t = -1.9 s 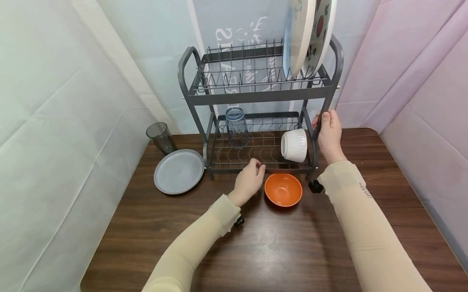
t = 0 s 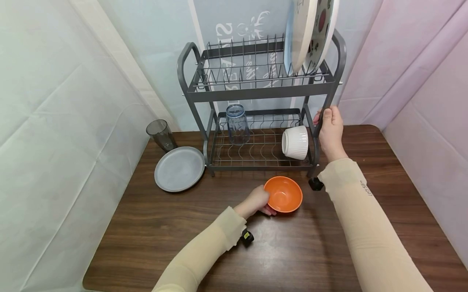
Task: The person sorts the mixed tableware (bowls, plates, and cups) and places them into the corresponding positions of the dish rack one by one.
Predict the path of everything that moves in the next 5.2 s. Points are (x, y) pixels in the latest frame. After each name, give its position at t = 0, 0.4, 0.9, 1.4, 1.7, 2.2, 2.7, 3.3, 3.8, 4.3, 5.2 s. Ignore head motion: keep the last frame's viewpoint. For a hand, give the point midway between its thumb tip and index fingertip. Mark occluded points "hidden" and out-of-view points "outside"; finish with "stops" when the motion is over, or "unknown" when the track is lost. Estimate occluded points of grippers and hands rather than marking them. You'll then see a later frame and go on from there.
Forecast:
orange bowl: (283, 195) (279, 192) (269, 173) (259, 149) (259, 147) (261, 146) (264, 143) stops
left hand: (273, 195) (269, 190) (258, 165) (251, 145) (255, 143) (261, 142) (267, 140) (271, 141) (266, 140) (250, 139) (198, 155)

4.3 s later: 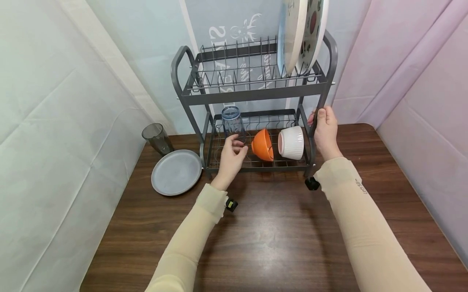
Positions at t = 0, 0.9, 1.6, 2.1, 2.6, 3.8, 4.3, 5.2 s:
gray round plate: (176, 173) (176, 173) (176, 173) (176, 173) hidden (172, 181) (169, 179) (209, 168)
left hand: (245, 140) (194, 157) (158, 184) (158, 193) unknown
right hand: (322, 108) (322, 108) (322, 108) (322, 108) (322, 108) (322, 108) (322, 108) (291, 153)

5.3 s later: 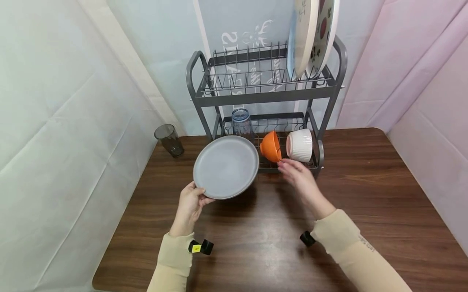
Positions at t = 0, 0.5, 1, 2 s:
gray round plate: (226, 167) (252, 166) (267, 166) (274, 159)
left hand: (207, 185) (230, 181) (224, 165) (214, 139)
right hand: (289, 161) (277, 178) (292, 180) (302, 173)

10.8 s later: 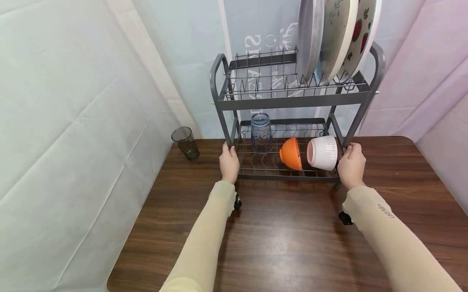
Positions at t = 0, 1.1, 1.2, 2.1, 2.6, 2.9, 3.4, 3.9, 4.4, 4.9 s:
dark translucent cup: (186, 144) (186, 144) (185, 142) (186, 142) (187, 142) (187, 141) (188, 149) (189, 153) (202, 156) (234, 152)
left hand: (235, 143) (187, 150) (185, 148) (184, 141) (187, 140) (188, 140) (187, 146) (186, 149) (200, 155) (230, 154)

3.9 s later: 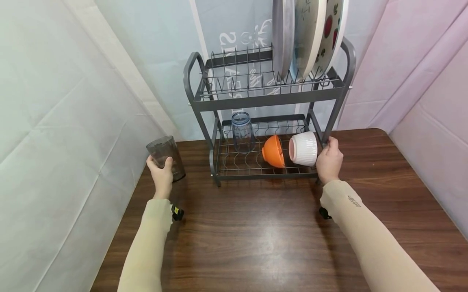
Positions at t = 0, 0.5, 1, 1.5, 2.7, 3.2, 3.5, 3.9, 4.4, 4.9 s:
dark translucent cup: (167, 157) (180, 160) (213, 154) (232, 148) (276, 121) (279, 115) (280, 117) (279, 120) stops
left hand: (164, 154) (179, 160) (210, 157) (227, 154) (271, 124) (275, 116) (275, 113) (278, 107) (280, 107) (284, 106)

